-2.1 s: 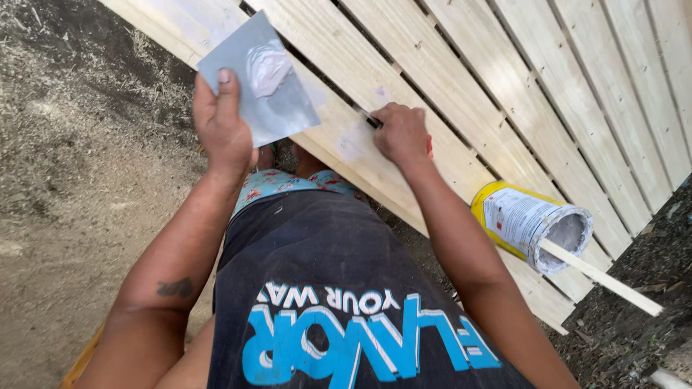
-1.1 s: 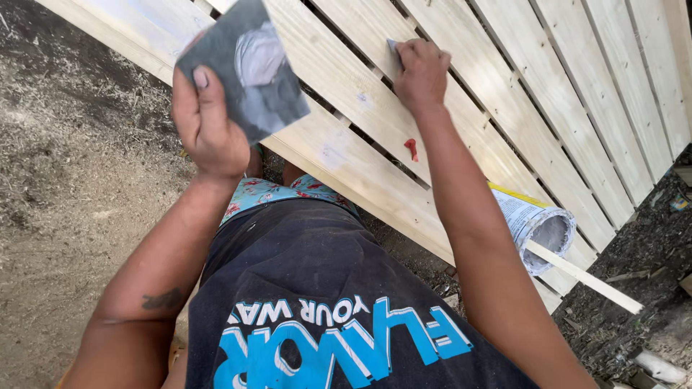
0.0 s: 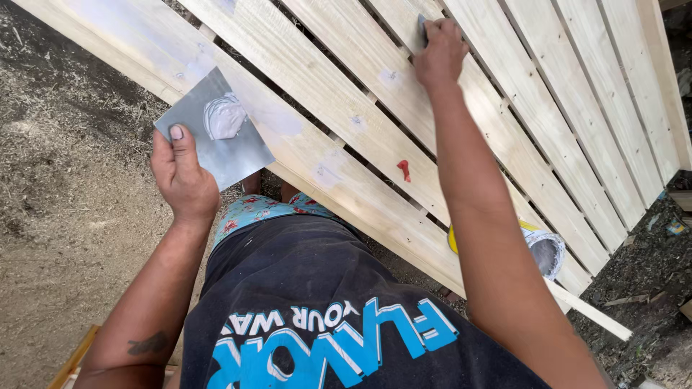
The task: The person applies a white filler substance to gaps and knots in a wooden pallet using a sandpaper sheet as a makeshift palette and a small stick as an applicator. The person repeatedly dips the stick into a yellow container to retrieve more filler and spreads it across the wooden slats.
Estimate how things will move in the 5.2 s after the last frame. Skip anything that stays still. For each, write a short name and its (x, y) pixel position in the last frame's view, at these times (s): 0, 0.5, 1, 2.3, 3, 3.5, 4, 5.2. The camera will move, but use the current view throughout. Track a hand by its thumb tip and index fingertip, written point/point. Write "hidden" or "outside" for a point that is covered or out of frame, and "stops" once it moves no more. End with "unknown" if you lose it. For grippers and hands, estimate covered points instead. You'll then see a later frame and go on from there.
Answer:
large gray square sheet used as a filler palette: (215, 129) (252, 119) (286, 85) (222, 80) (251, 71) (234, 22) outside hidden
small dark flat metal scraper: (423, 30) (428, 27) (405, 71) hidden hidden outside outside hidden
left hand: (175, 128)/(193, 115) (212, 109)/(223, 91) (250, 89)/(267, 72) (164, 49)/(194, 35) (205, 48)/(227, 39) (180, 31)/outside outside unknown
right hand: (425, 49)/(423, 23) (439, 32)/(434, 19) (412, 110)/(418, 61) (480, 18)/(477, 21) unknown

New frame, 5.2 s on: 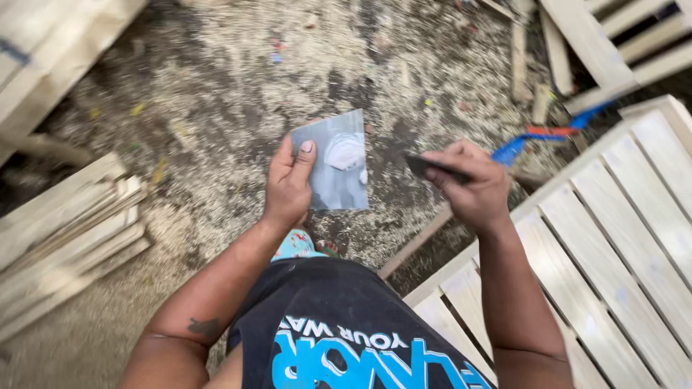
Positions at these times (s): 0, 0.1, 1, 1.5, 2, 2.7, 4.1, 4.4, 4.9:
large gray square sheet used as a filler palette: (333, 160) (355, 123) (683, 8) outside outside outside outside outside outside
small dark flat metal scraper: (435, 169) (421, 147) (663, 36) (680, 140) outside outside outside outside outside
left hand: (311, 142)/(322, 128) (338, 110)/(351, 98) outside outside outside outside outside outside outside
right hand: (428, 172)/(426, 153) (434, 160)/(424, 144) (663, 50)/(673, 25) (685, 143)/outside outside outside outside outside outside

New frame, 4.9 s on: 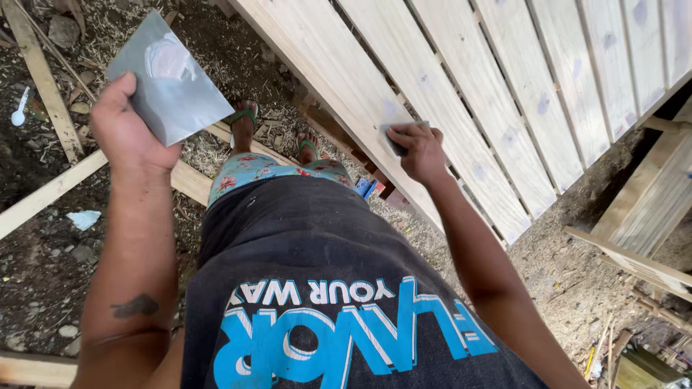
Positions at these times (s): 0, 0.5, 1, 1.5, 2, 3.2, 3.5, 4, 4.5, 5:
large gray square sheet used as a filler palette: (168, 79) (163, 98) (226, 122) (219, 60) (237, 17) outside outside outside outside outside
small dark flat metal scraper: (404, 136) (402, 119) (390, 98) (407, 114) (406, 118) (381, 83) (472, 44) (471, 41) (431, 70) outside
left hand: (127, 80)/(143, 62) (119, 97)/(132, 73) (188, 119)/(201, 99) (171, 51)/(190, 35) outside outside outside outside outside outside
right hand: (403, 146)/(386, 133) (401, 143)/(381, 135) (396, 119)/(375, 117) (412, 129)/(392, 110) (410, 132)/(404, 105) (412, 91)/(393, 62) (476, 69)/(469, 43) (472, 64)/(457, 47) (441, 88)/(430, 65) (359, 26)/outside

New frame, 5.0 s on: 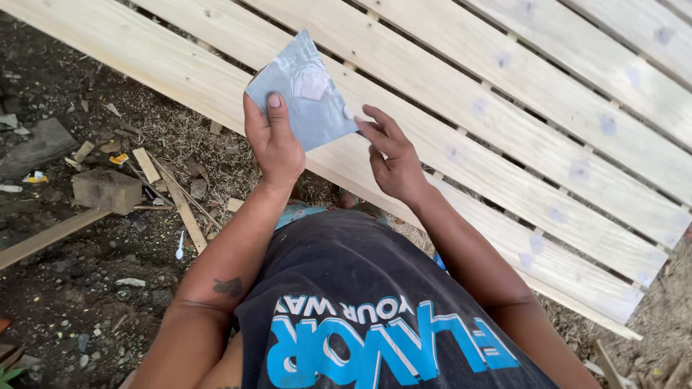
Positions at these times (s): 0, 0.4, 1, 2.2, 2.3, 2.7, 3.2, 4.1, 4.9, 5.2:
large gray square sheet used as a filler palette: (303, 94) (252, 86) (175, 96) (177, 162) (172, 171) (198, 163) (235, 147) (304, 132) (238, 122) (211, 117)
small dark flat metal scraper: (368, 134) (283, 99) (314, 73) (300, 54) (309, 65) (391, 107) (461, 146) (362, 73) (280, 124) (239, 132)
left hand: (274, 97)/(275, 75) (220, 68)/(236, 56) (132, 88)/(142, 78) (148, 176)/(150, 160) (144, 184)/(147, 166) (154, 172)/(163, 161) (194, 149)/(200, 129) (252, 99)/(270, 83) (203, 110)/(230, 87) (179, 111)/(201, 84)
right hand: (372, 152)/(347, 128) (298, 89)/(274, 85) (326, 59)/(315, 71) (309, 41)/(299, 54) (320, 54)/(309, 67) (402, 116)/(385, 123) (479, 136)/(457, 138) (356, 11)/outside (294, 123)/(266, 115) (256, 133)/(223, 132)

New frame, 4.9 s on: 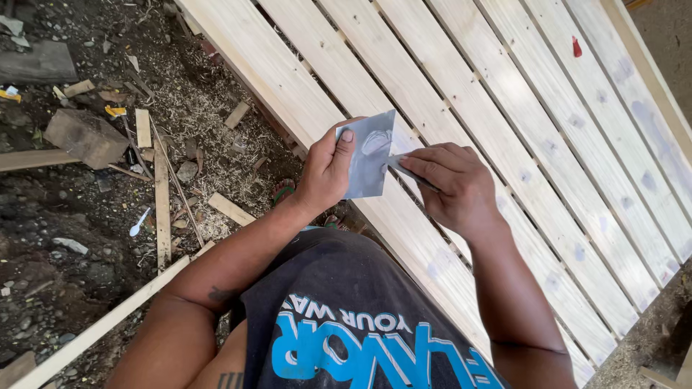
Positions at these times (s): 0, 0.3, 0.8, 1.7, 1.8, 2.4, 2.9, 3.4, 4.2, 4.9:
large gray square sheet used as a filler palette: (364, 153) (350, 141) (175, 142) (188, 170) (199, 170) (201, 177) (188, 170) (322, 141) (395, 149) (323, 56)
small dark flat metal scraper: (409, 171) (364, 162) (364, 95) (373, 101) (382, 114) (370, 70) (353, 84) (427, 174) (471, 166) (356, 114)
left hand: (348, 135)/(367, 124) (334, 128)/(349, 113) (130, 142)/(155, 160) (147, 170)/(164, 163) (161, 170)/(178, 165) (161, 175)/(176, 171) (147, 167)/(161, 154) (296, 130)/(303, 115) (383, 124)/(397, 104) (304, 43)/(328, 24)
right hand: (416, 174)/(404, 161) (374, 167)/(354, 157) (361, 98)/(354, 99) (378, 107)/(366, 107) (389, 122)/(375, 120) (385, 78)/(371, 72) (368, 82)/(361, 87) (435, 180)/(425, 174) (465, 165)/(465, 150) (359, 116)/(358, 110)

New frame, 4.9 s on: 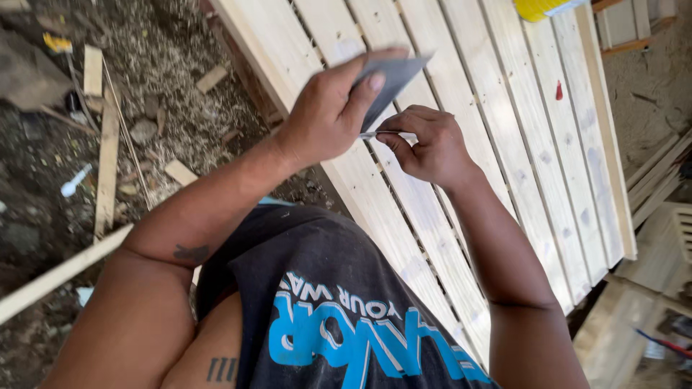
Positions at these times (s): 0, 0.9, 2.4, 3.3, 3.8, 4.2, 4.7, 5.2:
large gray square sheet used as a filler palette: (387, 86) (243, 124) (341, 137) (454, 146) (451, 112) (426, 200) (450, 198) (456, 140)
small dark flat metal scraper: (381, 133) (393, 127) (433, 205) (430, 209) (421, 205) (433, 214) (449, 227) (462, 235)
left hand: (375, 72)/(396, 53) (218, 113)/(231, 117) (324, 127)/(333, 114) (436, 138)/(444, 125) (441, 105)/(450, 99) (436, 171)/(444, 171) (448, 193)/(468, 191) (450, 134)/(454, 119)
right hand: (383, 134)/(384, 129) (396, 134)/(383, 131) (428, 216)/(419, 213) (434, 231)/(437, 204) (425, 227)/(435, 201) (455, 205)/(474, 197) (447, 240)/(454, 234) (462, 238)/(459, 232)

